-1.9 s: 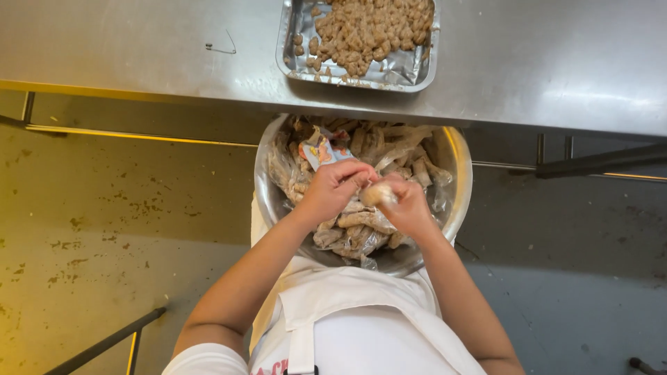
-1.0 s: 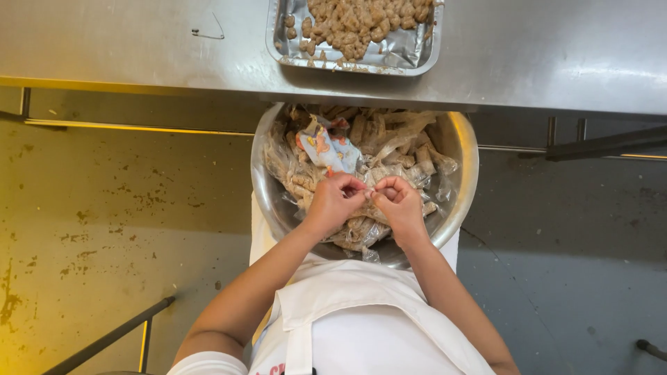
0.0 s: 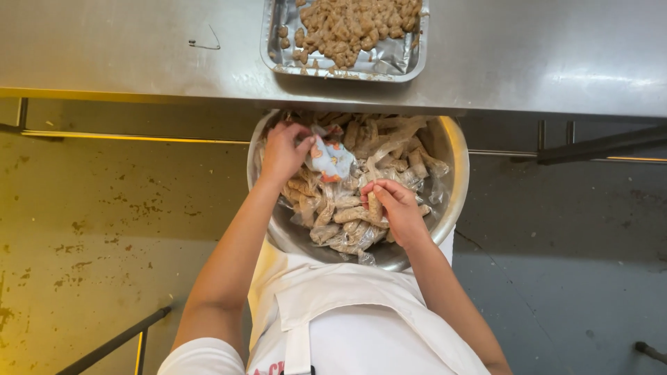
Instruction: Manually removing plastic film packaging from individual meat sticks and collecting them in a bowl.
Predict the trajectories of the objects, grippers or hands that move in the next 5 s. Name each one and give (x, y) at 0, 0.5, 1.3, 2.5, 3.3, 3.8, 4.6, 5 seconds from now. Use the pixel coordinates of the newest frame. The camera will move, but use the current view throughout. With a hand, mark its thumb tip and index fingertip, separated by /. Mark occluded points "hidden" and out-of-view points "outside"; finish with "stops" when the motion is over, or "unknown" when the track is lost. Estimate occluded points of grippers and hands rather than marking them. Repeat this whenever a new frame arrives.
patterned light-blue cloth: (330, 158) (333, 167) (327, 161) (306, 159) stops
plastic-wrapped meat stick: (375, 205) (375, 203) (342, 189) (368, 219) (365, 186) (370, 189) (421, 183) (357, 187)
left hand: (313, 141)/(308, 135) (325, 149)/(323, 141) (329, 173)/(302, 125) (344, 133)/(352, 152) (370, 163)/(382, 176) (355, 163)/(373, 148) (272, 91)/(294, 52) (360, 175)/(370, 174)
right hand: (376, 187)/(367, 187) (382, 182)/(369, 183) (351, 177)/(345, 168) (374, 198)/(367, 207) (368, 177)/(355, 181) (367, 178)/(364, 183) (417, 179)/(407, 183) (358, 175)/(363, 179)

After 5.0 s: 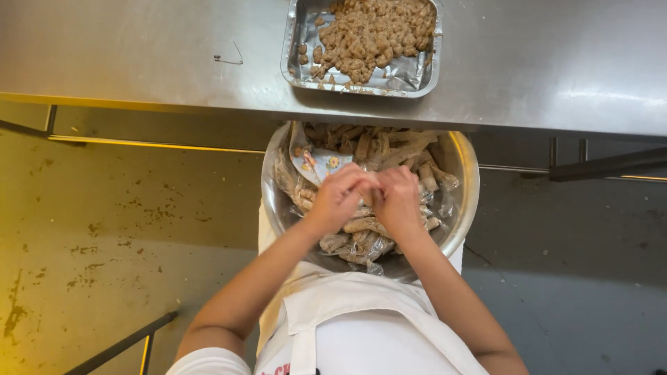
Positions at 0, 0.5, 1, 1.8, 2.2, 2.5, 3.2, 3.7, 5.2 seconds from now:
patterned light-blue cloth: (320, 164) (320, 164) (320, 164) (320, 164) (320, 164) (320, 164) (362, 199) (345, 179) (355, 189)
plastic-wrapped meat stick: (369, 196) (378, 188) (378, 209) (381, 207) (372, 216) (377, 214) (372, 205) (369, 199) (397, 209)
left hand: (372, 184)/(382, 183) (375, 180)/(381, 169) (373, 201)/(369, 199) (376, 200)/(376, 198) (370, 206)/(368, 206) (373, 202)/(370, 201) (370, 189)/(369, 180) (324, 171)/(326, 142) (398, 180)/(412, 170)
right hand: (370, 184)/(375, 189) (380, 184)/(381, 177) (383, 200)/(386, 191) (387, 199)/(388, 187) (372, 211)/(372, 205) (383, 203)/(377, 197) (373, 195)/(368, 198) (371, 184)/(363, 185) (398, 188)/(391, 203)

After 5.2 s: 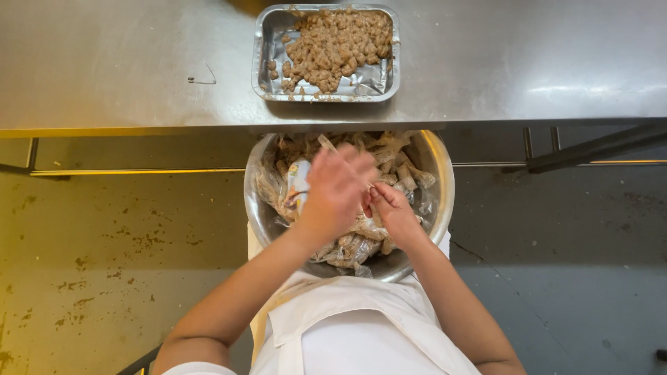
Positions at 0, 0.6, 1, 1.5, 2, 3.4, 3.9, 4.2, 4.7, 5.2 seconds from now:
patterned light-blue cloth: (298, 181) (298, 181) (298, 181) (298, 181) (298, 181) (340, 198) (329, 206) (296, 177) stops
plastic-wrapped meat stick: (373, 208) (409, 189) (397, 194) (347, 199) (349, 202) (352, 213) (342, 217) (361, 199) (398, 195) (375, 206)
left hand: (367, 179)/(379, 168) (341, 136)/(340, 135) (245, 127)/(256, 97) (334, 170)/(340, 179) (344, 195)/(343, 194) (337, 184)/(343, 188) (329, 193)/(332, 186) (354, 210)/(339, 164) (365, 182)/(371, 172) (374, 182)/(385, 193)
right hand: (372, 188)/(367, 203) (405, 187)/(399, 197) (391, 187)/(391, 191) (352, 179)/(349, 179) (350, 196)/(349, 192) (357, 207)/(352, 210) (342, 219)/(339, 226) (367, 190)/(355, 180) (398, 205)/(398, 195) (378, 198)/(364, 192)

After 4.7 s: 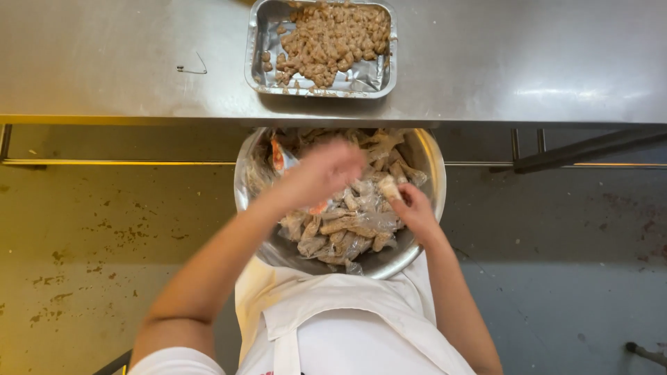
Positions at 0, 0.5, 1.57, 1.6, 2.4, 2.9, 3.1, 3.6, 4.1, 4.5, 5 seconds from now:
patterned light-blue cloth: (290, 167) (290, 167) (290, 167) (290, 167) (290, 167) (290, 167) (290, 167) (290, 167) (290, 167) (338, 200) (313, 202)
plastic-wrapped meat stick: (391, 191) (369, 202) (367, 207) (372, 206) (345, 191) (343, 190) (351, 207) (347, 214) (351, 212) (346, 196) (293, 172)
left hand: (360, 178)/(366, 168) (368, 177)/(379, 188) (358, 199)/(356, 195) (357, 195)/(357, 189) (341, 189)/(345, 178) (343, 180)/(343, 168) (345, 203)/(346, 198) (341, 211)/(342, 205) (345, 190)/(344, 187) (347, 205)/(343, 181) (301, 169)/(308, 166)
right hand: (391, 201)/(391, 191) (372, 194)/(358, 188) (375, 204)/(369, 212) (379, 202)/(372, 211) (345, 182)/(343, 181) (348, 190)/(348, 184) (351, 200)/(350, 199) (347, 207)/(355, 199) (352, 205)/(346, 204) (354, 198)/(348, 203) (328, 207)/(322, 213)

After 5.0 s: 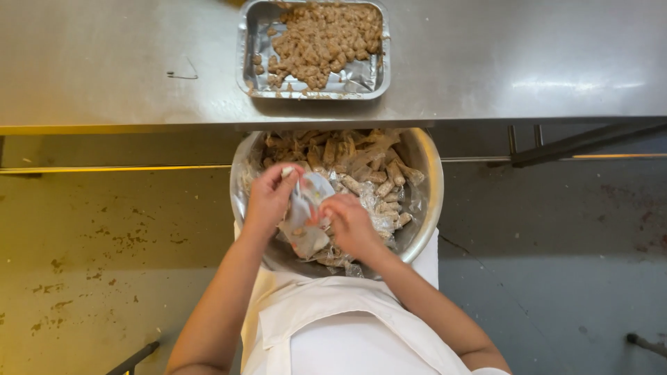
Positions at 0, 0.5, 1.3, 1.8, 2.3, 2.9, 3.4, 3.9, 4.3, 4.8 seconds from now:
patterned light-blue cloth: (310, 208) (284, 193) stops
open safety pin: (184, 73) (184, 73) (184, 73) (184, 73) (184, 73) (184, 73) (193, 81) (204, 84) (214, 86) (226, 89)
plastic-wrapped meat stick: (290, 177) (294, 29) hidden hidden hidden hidden hidden hidden hidden hidden
plastic-wrapped meat stick: hidden hidden hidden (370, 235) (374, 220) (359, 209) (362, 214) (349, 193) (352, 194) (358, 203)
left hand: (298, 175)/(304, 171) (298, 62)/(307, 11) (370, 240)/(386, 223) (367, 165)/(365, 182) (336, 169)/(328, 148) (363, 188)/(363, 209) (209, 88)/(191, 70) (282, 138)/(286, 131) (349, 180)/(353, 176) (202, 80)/(200, 69)
right hand: (326, 212)/(320, 218) (434, 195)/(430, 184) (426, 184)/(413, 176) (377, 210)/(371, 222) (371, 207)/(361, 217) (360, 205)/(347, 197) (363, 212)/(353, 221) (367, 180)/(361, 178) (365, 173)/(360, 173) (366, 184)/(358, 195)

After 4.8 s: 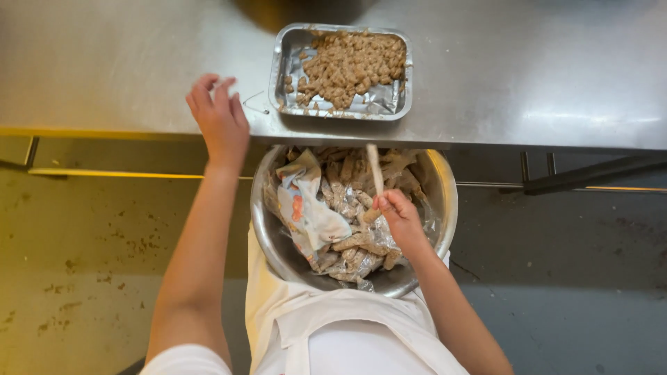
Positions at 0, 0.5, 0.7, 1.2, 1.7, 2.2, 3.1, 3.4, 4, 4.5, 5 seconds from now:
patterned light-blue cloth: (307, 208) (307, 208) (307, 208) (307, 208) (307, 208) (307, 208) (307, 208) (307, 208) (333, 222) (337, 223) (325, 230)
plastic-wrapped meat stick: (372, 215) (372, 216) (379, 218) (411, 224) (381, 215) (358, 215) (359, 233) (361, 233) (361, 226) (329, 194) (319, 78)
left hand: (233, 93)/(233, 82) (365, 222)/(360, 217) (357, 204)/(358, 199) (273, 134)/(281, 91) (333, 197)/(332, 165) (354, 198)/(357, 205) (354, 229)/(353, 223) (353, 223)/(353, 222) (359, 212)/(355, 192) (328, 187)/(332, 185) (329, 99)/(327, 66)
right hand: (381, 196)/(373, 207) (371, 218)/(367, 224) (386, 217)/(383, 227) (409, 221)/(401, 228) (373, 210)/(374, 212) (358, 214)/(360, 206) (358, 224)/(364, 218) (359, 227)/(354, 223) (364, 203)/(356, 206) (351, 217)/(345, 222) (425, 235)/(436, 213)

